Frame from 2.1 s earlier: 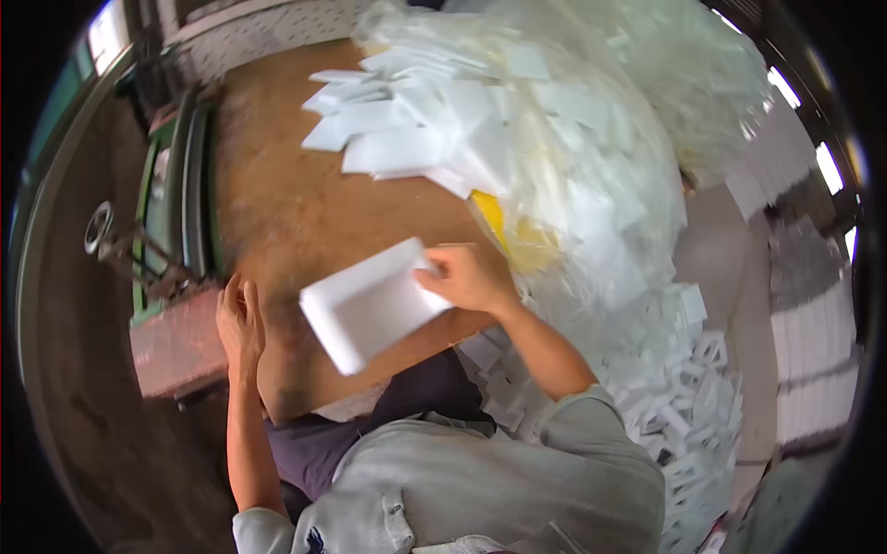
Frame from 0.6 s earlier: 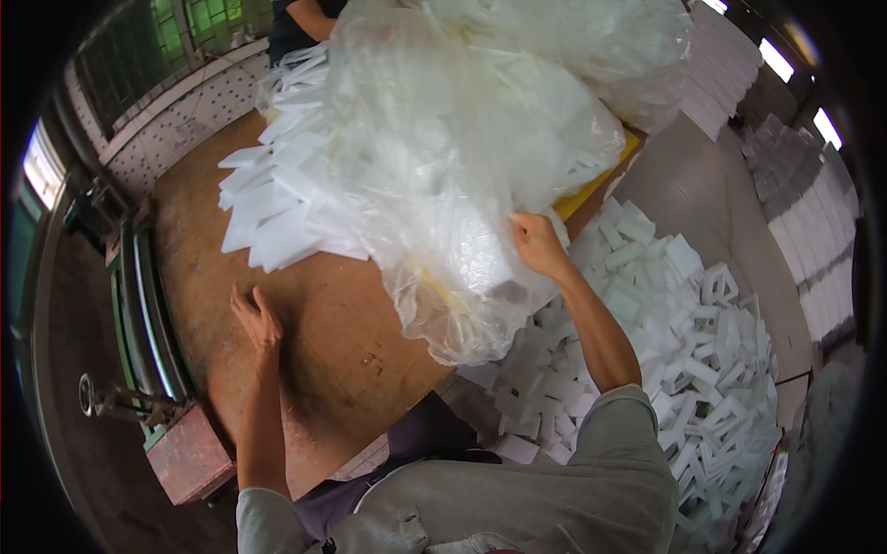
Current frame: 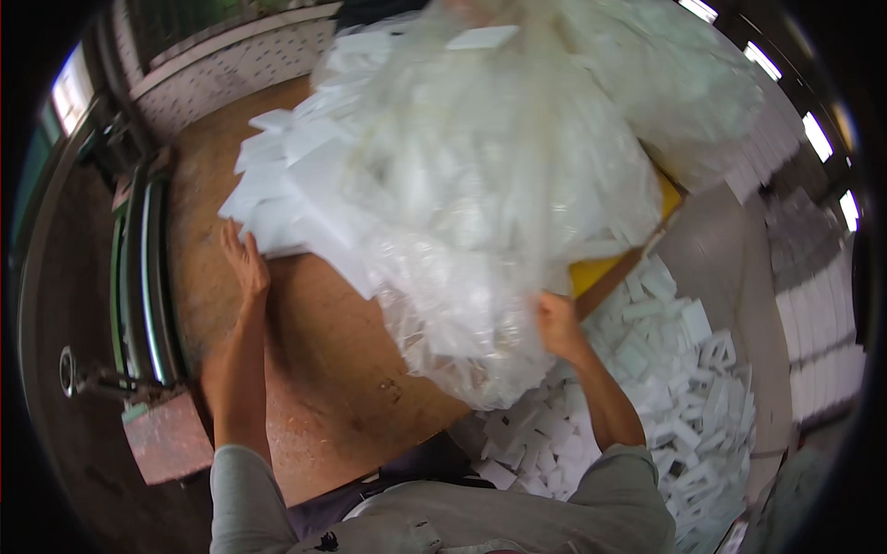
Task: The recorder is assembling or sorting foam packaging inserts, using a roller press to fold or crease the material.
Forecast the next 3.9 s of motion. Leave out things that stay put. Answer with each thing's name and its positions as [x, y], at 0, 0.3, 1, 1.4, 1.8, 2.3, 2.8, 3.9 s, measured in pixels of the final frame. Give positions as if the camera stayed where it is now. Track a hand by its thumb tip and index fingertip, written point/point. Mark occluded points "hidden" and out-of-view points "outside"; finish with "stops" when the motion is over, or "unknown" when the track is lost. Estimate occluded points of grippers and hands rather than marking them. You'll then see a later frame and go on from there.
clear plastic bag of foam sheets: [492, 208] [489, 212] [489, 228] [491, 213] [540, 190] [583, 252] [583, 252] [582, 211]
flat white foam sheet: hidden hidden hidden [405, 385] [405, 385] [405, 385] [370, 369] [389, 398]
flat white foam sheet: hidden hidden hidden hidden hidden [435, 339] [402, 317] [410, 338]
left hand: [248, 233]/[230, 219] [237, 229]/[221, 218] [191, 252]/[201, 236] [199, 254]/[204, 238] [184, 242]/[192, 229] [190, 239]/[195, 227] [219, 311]/[210, 287] [386, 374]/[339, 330]
right hand: [535, 305]/[529, 308] [551, 328]/[541, 327] [618, 217]/[611, 215] [582, 202]/[594, 172] [560, 243]/[558, 232] [556, 369]/[584, 342] [377, 395]/[378, 347] [522, 331]/[550, 305]

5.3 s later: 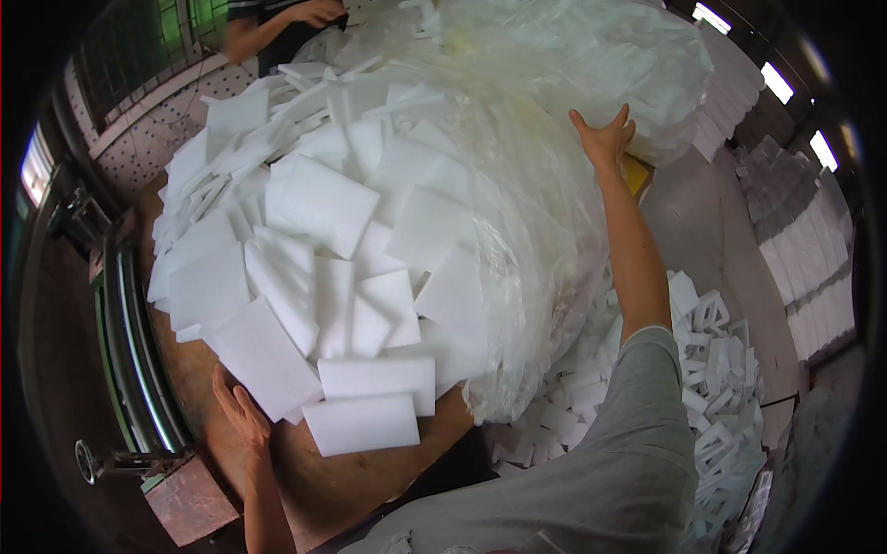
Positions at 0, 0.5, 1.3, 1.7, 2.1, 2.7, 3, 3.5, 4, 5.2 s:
clear plastic bag of U-shaped foam pieces: [596, 69] [595, 45] [578, 17] [608, 39] [634, 28] outside [387, 13] [252, 74] hidden [659, 30]
right hand: [569, 112]/[631, 111] [596, 81]/[600, 92] [662, 48]/[687, 52] [672, 18]/[699, 24] unknown

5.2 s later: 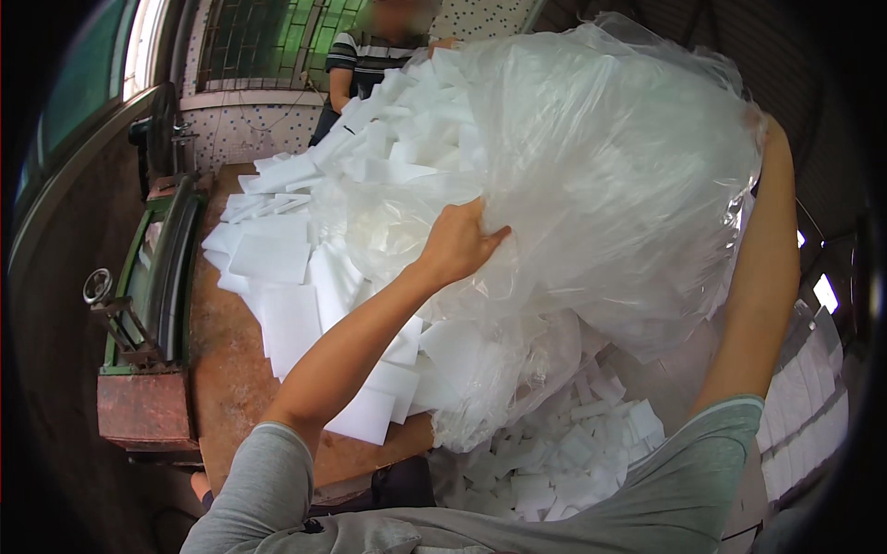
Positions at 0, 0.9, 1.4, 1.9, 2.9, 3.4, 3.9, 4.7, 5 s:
clear plastic bag of U-shaped foam pieces: [596, 180] [581, 236] [602, 236] [622, 213] [605, 211] [618, 213] [616, 224] [594, 270] [594, 270]
left hand: [501, 232]/[498, 189] [554, 118]/[518, 89] [517, 143]/[497, 120] [488, 233]/[480, 223] [570, 334]/[581, 281] [568, 311]/[608, 285] [533, 335]/[578, 308] [341, 428]/[341, 395] [326, 429]/[325, 394]
right hand: [759, 116]/[766, 128] [599, 282]/[597, 279] [681, 363]/[684, 366] [700, 93]/[706, 95] [667, 288]/[669, 297] [689, 254]/[706, 250] [699, 234]/[701, 241] [490, 250]/[496, 204] [484, 257]/[487, 213]

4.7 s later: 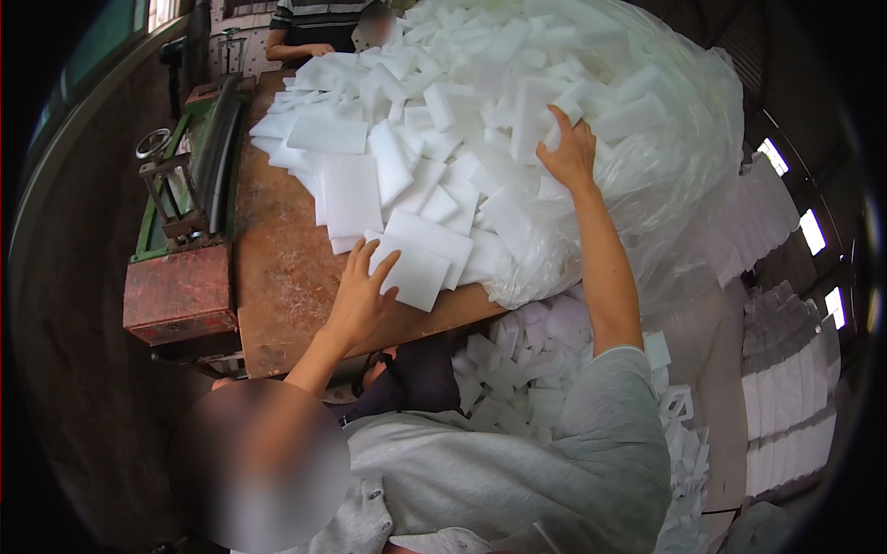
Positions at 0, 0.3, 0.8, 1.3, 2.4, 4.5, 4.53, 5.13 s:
flat white foam sheet: [412, 273] [412, 273] [412, 273] [412, 273] [392, 275] [295, 300] stops
U-shaped white foam piece: hidden hidden hidden hidden hidden [283, 300] [279, 300] [133, 264]
left hand: [394, 289]/[400, 250] [379, 288]/[385, 248] [339, 243]/[335, 204] [354, 258]/[346, 222] [340, 226]/[319, 223] [246, 328]/[229, 316] [244, 328]/[227, 316] [112, 300]/[103, 301]
right hand: [543, 136]/[552, 96] [537, 142]/[544, 103] [576, 159]/[586, 131] [523, 147]/[520, 123] [409, 299]/[447, 264] [298, 186]/[292, 149] [294, 189]/[290, 151] [336, 244]/[326, 221]

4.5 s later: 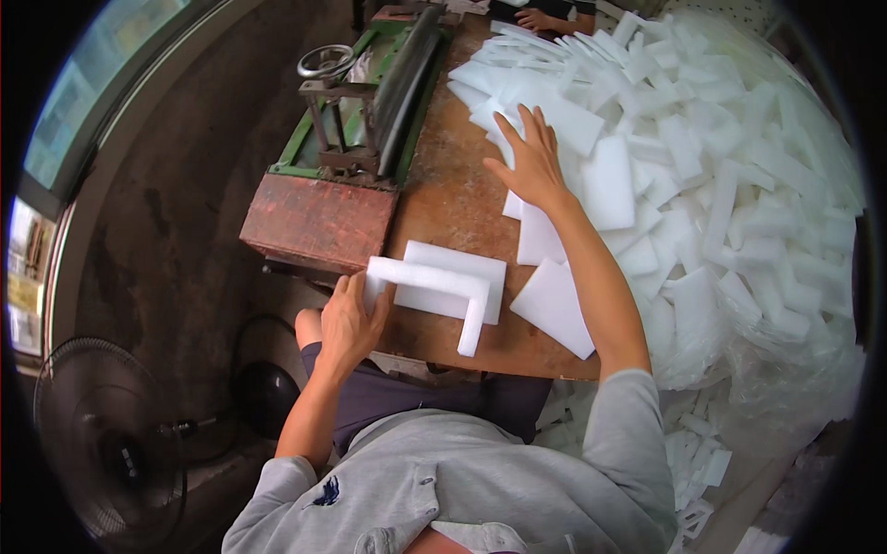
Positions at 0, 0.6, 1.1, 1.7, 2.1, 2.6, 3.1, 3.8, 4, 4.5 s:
flat white foam sheet: [452, 284] [452, 284] [452, 284] [452, 284] [452, 284] [452, 284] [453, 288] [470, 288] [521, 284] [463, 310]
flat white foam sheet: [541, 233] [548, 183] [547, 200] stops
U-shaped white foam piece: [434, 280] [271, 175] [303, 110] [407, 127] [469, 170] [460, 245] [460, 248] [466, 253] [507, 247] [460, 277]
left hand: [383, 294]/[368, 274] [234, 207]/[223, 203] [281, 123]/[275, 127] [343, 122]/[344, 123] [331, 186]/[337, 178] [416, 247]/[407, 234] [415, 249]/[401, 252] [425, 268]/[418, 236] [530, 431]/[559, 410] [454, 327]/[439, 274]
right hand: [490, 162]/[498, 117] [517, 242]/[516, 213] [459, 197]/[464, 177] [416, 136]/[433, 143] [518, 200]/[535, 215] [505, 267]/[524, 284] [500, 262]/[516, 276] [510, 266]/[525, 274] [543, 272]/[550, 280] [490, 285]/[504, 287]

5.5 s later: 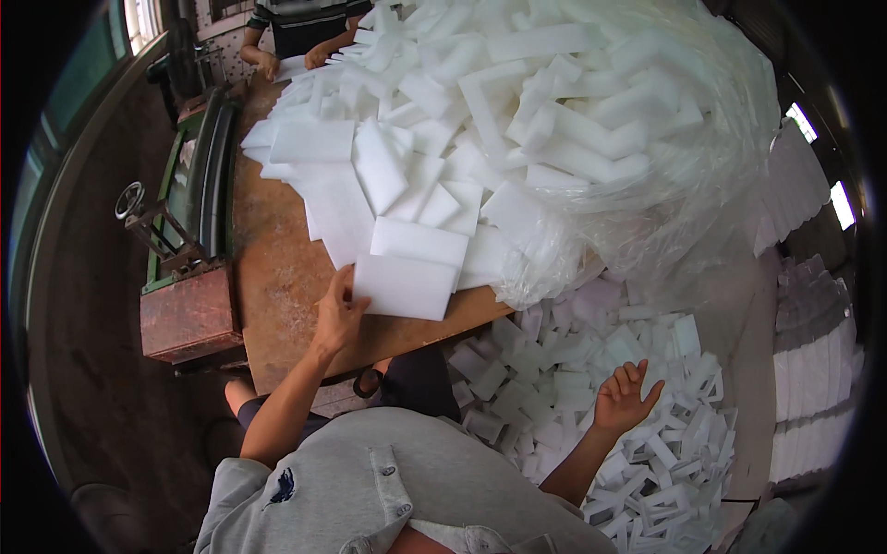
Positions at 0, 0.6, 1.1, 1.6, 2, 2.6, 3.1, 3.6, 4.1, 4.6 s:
flat white foam sheet: [405, 287] [296, 309] [299, 311] [299, 311] [299, 311] [299, 311] [279, 315] stops
flat white foam sheet: [342, 217] [342, 217] [342, 217] [342, 217] [342, 217] [342, 217] [342, 217] [330, 206] [321, 205] [321, 205]
U-shaped white foam piece: [582, 127] [557, 100] [542, 185] [470, 253] [292, 275] [280, 302] [246, 348] [152, 302] [141, 238] [216, 216]
U-shaped white foam piece: hidden hidden hidden [505, 184] [437, 188] [425, 199] stops
left hand: [364, 298]/[346, 265] [265, 326]/[232, 303] [495, 155]/[452, 94] [433, 272]/[439, 224] [279, 309]/[271, 278] [258, 347]/[243, 340] [231, 389]/[220, 384] [143, 345]/[138, 339] [129, 259]/[128, 263] [169, 234]/[168, 229]
right hand: [663, 383]/[643, 360] [522, 136]/[557, 123] [509, 249]/[520, 229] [484, 298]/[481, 281] [460, 252]/[445, 231] [371, 330]/[358, 307] [318, 333]/[309, 309] [310, 264]/[304, 245] [262, 245]/[264, 237] [222, 216]/[240, 214]

